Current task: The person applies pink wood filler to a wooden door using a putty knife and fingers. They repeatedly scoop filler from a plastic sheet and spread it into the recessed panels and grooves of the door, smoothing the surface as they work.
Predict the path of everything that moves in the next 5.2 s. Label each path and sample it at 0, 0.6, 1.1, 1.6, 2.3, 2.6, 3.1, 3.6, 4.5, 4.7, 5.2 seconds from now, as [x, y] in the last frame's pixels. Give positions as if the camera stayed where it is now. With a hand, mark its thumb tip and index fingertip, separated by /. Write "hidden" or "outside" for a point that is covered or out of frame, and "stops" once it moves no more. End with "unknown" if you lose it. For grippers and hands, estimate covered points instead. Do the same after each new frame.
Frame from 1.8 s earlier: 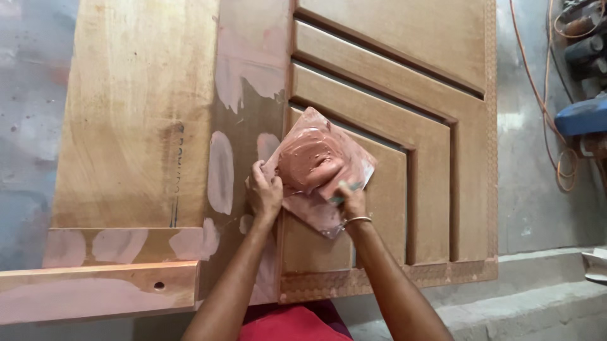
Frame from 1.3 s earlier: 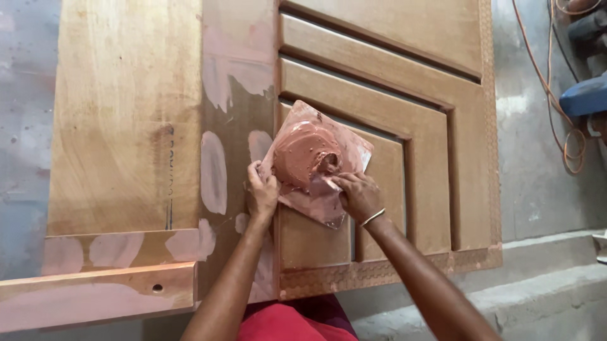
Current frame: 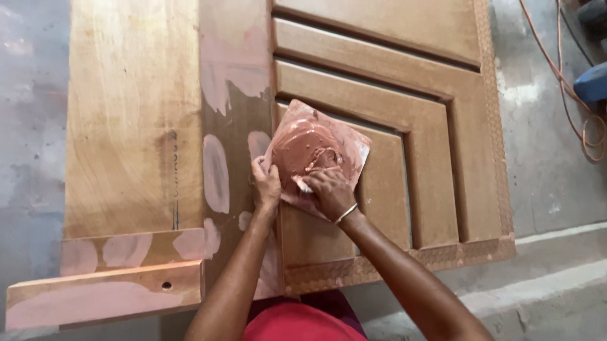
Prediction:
flat metal putty knife coated in pink filler: [303, 183] [325, 185] [444, 212] [558, 220] [606, 219] outside [595, 165] [534, 132] [516, 120] [508, 121] [525, 126]
left hand: [273, 166]/[264, 157] [269, 169]/[259, 161] [390, 216]/[398, 210] [546, 221]/[543, 203] [595, 211]/[598, 196] outside [586, 163]/[577, 149] [524, 138]/[516, 126] [509, 130]/[499, 117] [503, 131]/[493, 122] [512, 130]/[506, 119]
right hand: [309, 199]/[303, 189] [325, 205]/[321, 197] [458, 212]/[448, 206] outside outside outside outside [511, 96]/[505, 88] [500, 78]/[493, 75] [496, 76]/[483, 78] [539, 96]/[535, 104]

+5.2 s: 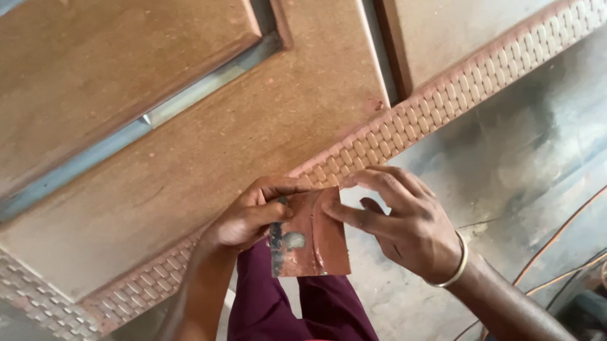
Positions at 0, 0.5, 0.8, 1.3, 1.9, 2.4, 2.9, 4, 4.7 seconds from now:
flat metal putty knife coated in pink filler: [309, 234] [251, 216] [240, 218] [200, 248] [172, 304] outside outside [173, 332] [209, 289]
left hand: [286, 213]/[310, 192] [214, 207]/[238, 179] [203, 211]/[227, 181] [163, 244]/[185, 212] [139, 307]/[143, 275] outside/[3, 328] outside/[54, 329] [145, 316]/[166, 288] [176, 279]/[196, 251]
right hand: [364, 210]/[334, 207] [299, 104]/[277, 81] [310, 112]/[259, 84] [226, 158]/[178, 142] [205, 182]/[148, 162] [31, 265]/outside [62, 241]/[1, 248] [170, 336]/outside [271, 224]/[235, 197]

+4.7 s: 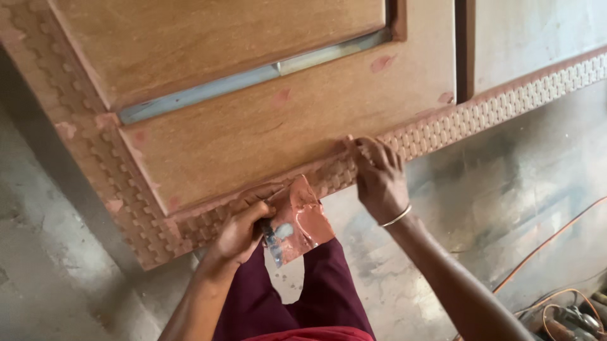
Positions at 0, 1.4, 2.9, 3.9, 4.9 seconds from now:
flat metal putty knife coated in pink filler: [297, 221] [357, 90] [339, 17] outside [472, 22]
left hand: [270, 206]/[288, 186] [322, 88]/[332, 66] [305, 37]/[307, 0] [342, 23]/outside [432, 22]/outside
right hand: [363, 170]/[347, 139] [418, 18]/[396, 27] [445, 19]/[417, 23] outside outside

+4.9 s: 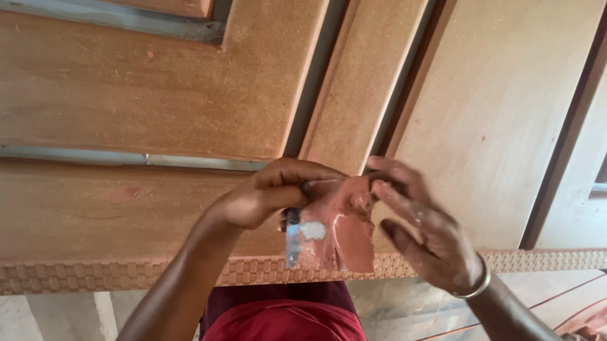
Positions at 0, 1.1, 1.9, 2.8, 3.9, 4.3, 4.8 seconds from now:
flat metal putty knife coated in pink filler: [330, 227] [327, 151] [318, 116] [322, 25] outside outside outside
left hand: [297, 205]/[341, 184] [289, 143]/[315, 116] [278, 114]/[299, 78] [277, 14]/outside outside outside outside
right hand: [386, 222]/[382, 193] [416, 160]/[399, 164] [409, 120]/[383, 109] [418, 16]/outside outside outside outside

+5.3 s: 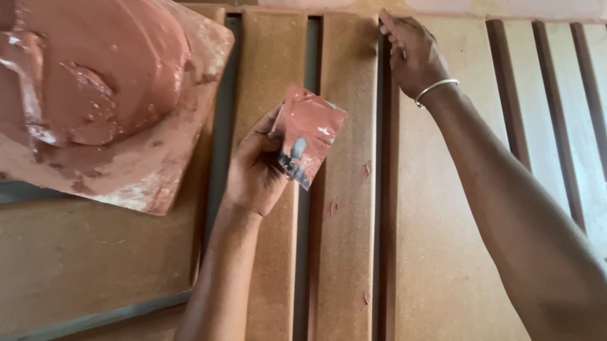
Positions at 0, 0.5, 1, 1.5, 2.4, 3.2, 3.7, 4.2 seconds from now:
flat metal putty knife coated in pink filler: [306, 134] [308, 137] [318, 143] [323, 154] [311, 247] [291, 327] [284, 338] outside
left hand: [271, 139]/[291, 100] [271, 141]/[293, 101] [281, 144]/[305, 111] [284, 151]/[309, 118] [273, 249]/[292, 210] [255, 331]/[270, 287] outside/[261, 301] outside
right hand: [398, 43]/[378, 12] [335, 40]/[304, 21] [368, 95]/[311, 109] [294, 36]/[273, 26] [315, 101]/[290, 93] [319, 222]/[273, 224] [303, 218]/[269, 217] [283, 232]/[232, 237]

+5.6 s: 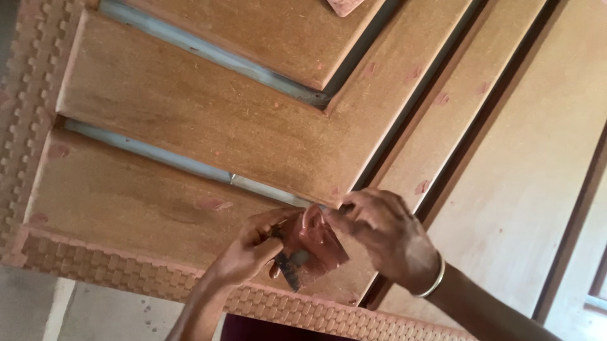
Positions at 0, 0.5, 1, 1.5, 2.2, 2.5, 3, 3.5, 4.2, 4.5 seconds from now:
flat metal putty knife coated in pink filler: [309, 247] [250, 195] [200, 174] [142, 138] [42, 141] outside outside [20, 98] [121, 160] [197, 144]
left hand: [281, 244]/[301, 214] [221, 188]/[254, 160] [165, 174]/[193, 140] [110, 155]/[113, 112] [3, 161]/[7, 114] outside outside outside [108, 137]/[152, 129] [179, 126]/[220, 119]
right hand: [362, 215]/[323, 207] [304, 149]/[288, 124] [302, 135]/[279, 94] [253, 177]/[235, 150] [242, 178]/[210, 152] [113, 138]/[88, 104] [90, 122]/[59, 91] [114, 63]/[63, 20] [175, 164]/[120, 134] [276, 120]/[266, 110]

